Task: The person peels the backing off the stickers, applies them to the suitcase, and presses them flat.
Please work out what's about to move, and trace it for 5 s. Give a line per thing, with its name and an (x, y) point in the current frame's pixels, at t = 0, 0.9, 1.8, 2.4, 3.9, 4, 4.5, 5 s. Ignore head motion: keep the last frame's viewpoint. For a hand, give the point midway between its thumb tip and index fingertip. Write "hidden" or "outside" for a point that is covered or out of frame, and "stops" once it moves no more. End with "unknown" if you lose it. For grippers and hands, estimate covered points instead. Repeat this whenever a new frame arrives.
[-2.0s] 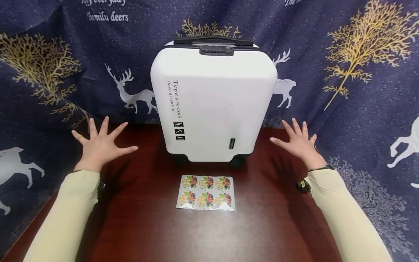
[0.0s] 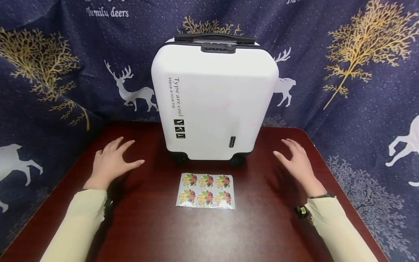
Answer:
left hand: (136, 151) (148, 165) (169, 168) (177, 171) (181, 173) stops
right hand: (279, 147) (259, 160) (221, 167) (205, 170) (188, 177) stops

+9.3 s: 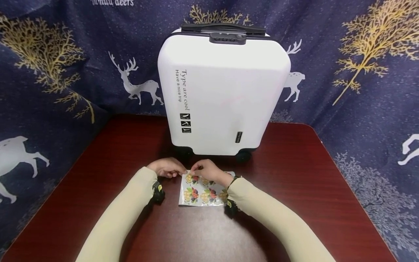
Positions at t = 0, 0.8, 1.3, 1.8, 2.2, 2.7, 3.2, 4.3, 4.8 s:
right hand: (190, 173) (192, 174) (192, 174) (193, 173) (193, 173) (194, 173) (195, 174) (199, 175) (199, 174)

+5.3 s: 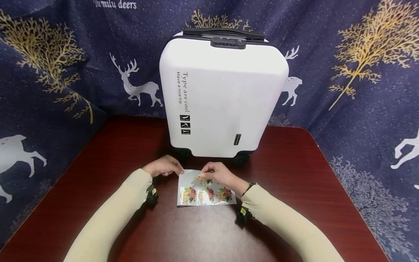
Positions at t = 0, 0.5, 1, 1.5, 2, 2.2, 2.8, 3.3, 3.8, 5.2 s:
gold and red floral sticker: (197, 180) (198, 178) (201, 172) (201, 161) (202, 152) (204, 147) (203, 134) (205, 119) (201, 109) (196, 92)
right hand: (200, 176) (201, 174) (204, 167) (208, 159) (210, 150) (211, 146) (211, 132) (212, 117) (208, 107) (202, 91)

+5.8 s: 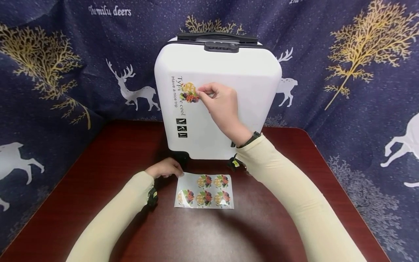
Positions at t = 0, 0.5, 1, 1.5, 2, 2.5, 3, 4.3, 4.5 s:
right hand: (196, 90) (196, 89) (196, 89) (197, 89) (198, 88) (198, 93) (201, 102) (206, 148) (206, 156)

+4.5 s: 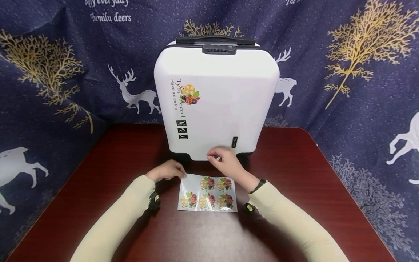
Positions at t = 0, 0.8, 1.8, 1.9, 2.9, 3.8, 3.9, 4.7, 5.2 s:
left hand: (184, 179) (186, 177) (186, 178) (187, 177) (200, 173) stops
right hand: (206, 157) (208, 171) (211, 177) (211, 176) (212, 176) (211, 176) (211, 177) (207, 176) (206, 175)

